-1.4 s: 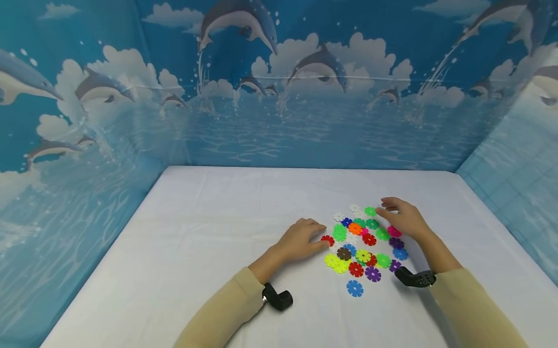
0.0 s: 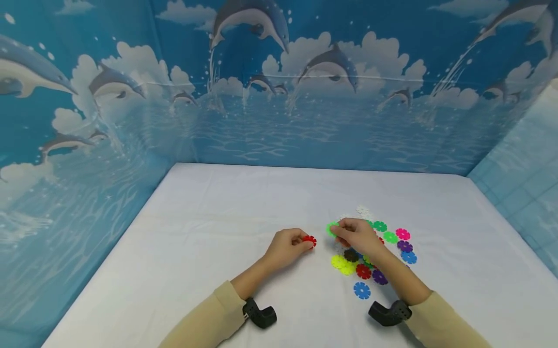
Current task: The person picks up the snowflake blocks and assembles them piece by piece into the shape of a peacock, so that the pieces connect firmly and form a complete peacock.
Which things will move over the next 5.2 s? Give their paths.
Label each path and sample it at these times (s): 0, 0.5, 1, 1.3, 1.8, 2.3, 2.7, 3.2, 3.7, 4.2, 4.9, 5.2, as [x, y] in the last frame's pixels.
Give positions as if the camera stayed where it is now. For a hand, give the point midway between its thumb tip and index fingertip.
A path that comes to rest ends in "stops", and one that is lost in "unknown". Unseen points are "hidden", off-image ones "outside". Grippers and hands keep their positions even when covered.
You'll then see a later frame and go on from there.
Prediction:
light green snowflake block: [332, 229] [319, 240] [318, 249] [318, 248] [318, 245] [318, 243] [313, 235] [307, 230] [307, 228] [309, 229] [311, 232] [311, 236]
white snowflake block: [362, 210] [362, 210] [362, 210] [362, 210] [362, 210] [362, 210] [358, 210] [353, 211] [348, 211] [324, 232] [316, 236] [315, 240]
left hand: [319, 245] [318, 246] [323, 253] [325, 254] [324, 255] [323, 252] [318, 247] [317, 242] [318, 240] [319, 242] stops
right hand: [340, 231] [328, 241] [329, 244] [329, 244] [329, 245] [332, 239] [365, 211] [369, 210] [355, 214] [331, 230] [328, 235] [328, 238]

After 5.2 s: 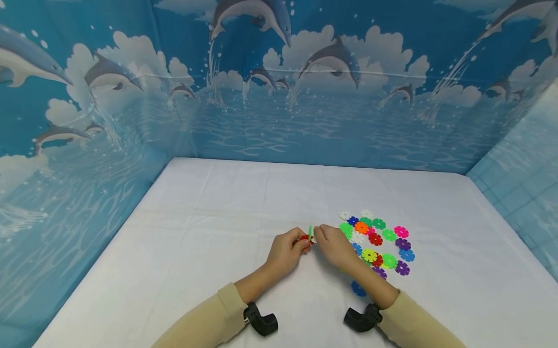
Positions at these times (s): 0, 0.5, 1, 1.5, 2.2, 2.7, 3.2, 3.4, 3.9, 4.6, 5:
pink snowflake block: [401, 232] [401, 232] [401, 232] [401, 232] [401, 230] [404, 218] [342, 232] [329, 235] [319, 238] [318, 241] [316, 244]
right hand: [327, 235] [325, 236] [347, 227] [413, 227] [411, 235] [405, 221] [349, 231] [339, 236] [330, 238] stops

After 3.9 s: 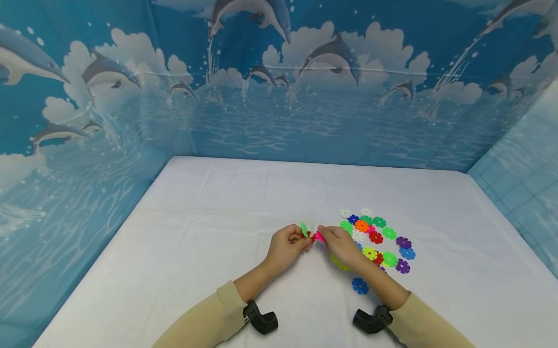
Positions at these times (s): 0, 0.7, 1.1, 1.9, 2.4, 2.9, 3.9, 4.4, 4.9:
red snowflake block: [310, 237] [310, 238] [309, 239] [298, 216] [294, 202] stops
light green snowflake block: [304, 229] [306, 231] [305, 234] [292, 209] [287, 195] stops
white snowflake block: [314, 229] [316, 231] [314, 235] [298, 207] [294, 193] stops
pink snowflake block: [320, 236] [318, 240] [316, 242] [304, 213] [300, 197] stops
white snowflake block: [344, 214] [344, 214] [344, 214] [344, 214] [344, 214] [344, 214] [344, 212] [339, 214] [331, 234]
white snowflake block: [366, 212] [366, 212] [366, 212] [366, 212] [366, 212] [366, 212] [367, 209] [357, 211] [338, 237]
left hand: [317, 241] [318, 242] [318, 245] [307, 219] [300, 204] [309, 214] [354, 212] [349, 216] [338, 236]
right hand: [330, 236] [328, 238] [330, 239] [344, 230] [385, 214] unknown

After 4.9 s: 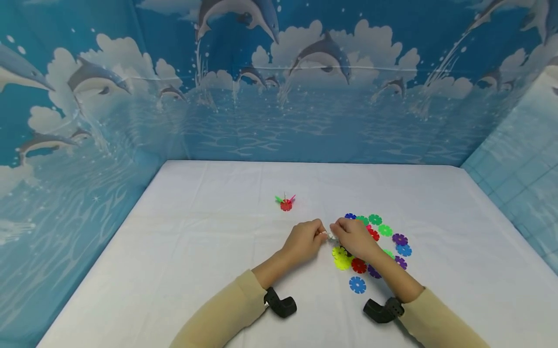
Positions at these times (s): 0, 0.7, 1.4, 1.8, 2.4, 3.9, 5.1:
white snowflake block: [326, 234] [327, 239] [308, 237] [309, 238] [310, 242] [308, 243] [313, 241]
white snowflake block: [333, 237] [334, 240] [306, 233] [306, 230] [312, 233] stops
teal green snowflake block: [375, 219] [375, 219] [375, 219] [369, 216] [328, 234] [314, 238] [318, 233]
left hand: [334, 235] [336, 243] [320, 240] stops
right hand: [341, 230] [345, 233] [383, 220] [374, 220] [336, 235] [327, 239] [406, 239]

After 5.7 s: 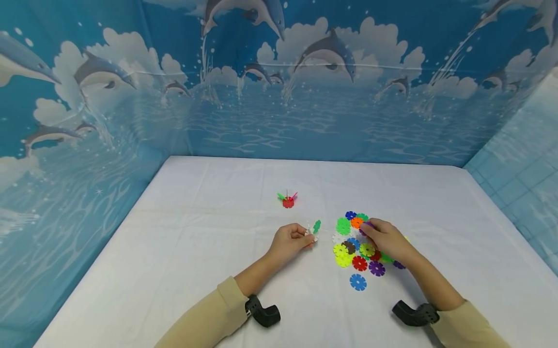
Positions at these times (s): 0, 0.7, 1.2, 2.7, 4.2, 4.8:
white snowflake block: [311, 236] [312, 237] [311, 238] [312, 243] [312, 209] [312, 207]
teal green snowflake block: [316, 226] [316, 226] [316, 229] [319, 238] [313, 198] [313, 195]
purple snowflake block: [365, 228] [323, 231] [320, 235] hidden [319, 203] [319, 198]
left hand: [320, 238] [320, 238] [318, 241] [315, 247] [317, 210] [331, 216]
right hand: [370, 230] [332, 232] [332, 235] [330, 240] [413, 235] [409, 241]

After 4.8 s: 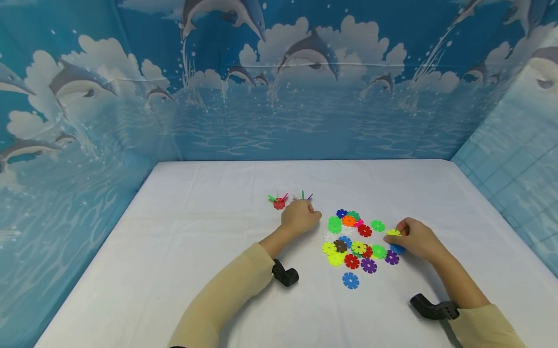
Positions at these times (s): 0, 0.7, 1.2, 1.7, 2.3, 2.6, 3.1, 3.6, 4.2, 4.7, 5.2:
yellow snowflake block: [393, 233] [372, 227] [328, 240] [324, 243] [327, 242] [324, 234] [319, 229] [317, 227] stops
light green snowflake block: [335, 227] [328, 222] [318, 239] [317, 241] [320, 242] [314, 237] stops
light green snowflake block: [378, 225] [378, 225] [378, 225] [378, 225] [378, 225] [378, 225] [378, 225] [377, 228] [353, 228] [328, 232] [319, 236]
left hand: [322, 215] [339, 228] [329, 244] [327, 246] [330, 247] [327, 240] [324, 238] stops
right hand: [400, 236] [377, 231] [340, 241] [336, 240] [337, 236] [361, 224] [385, 224] [386, 226] [363, 228] [339, 230] [331, 231]

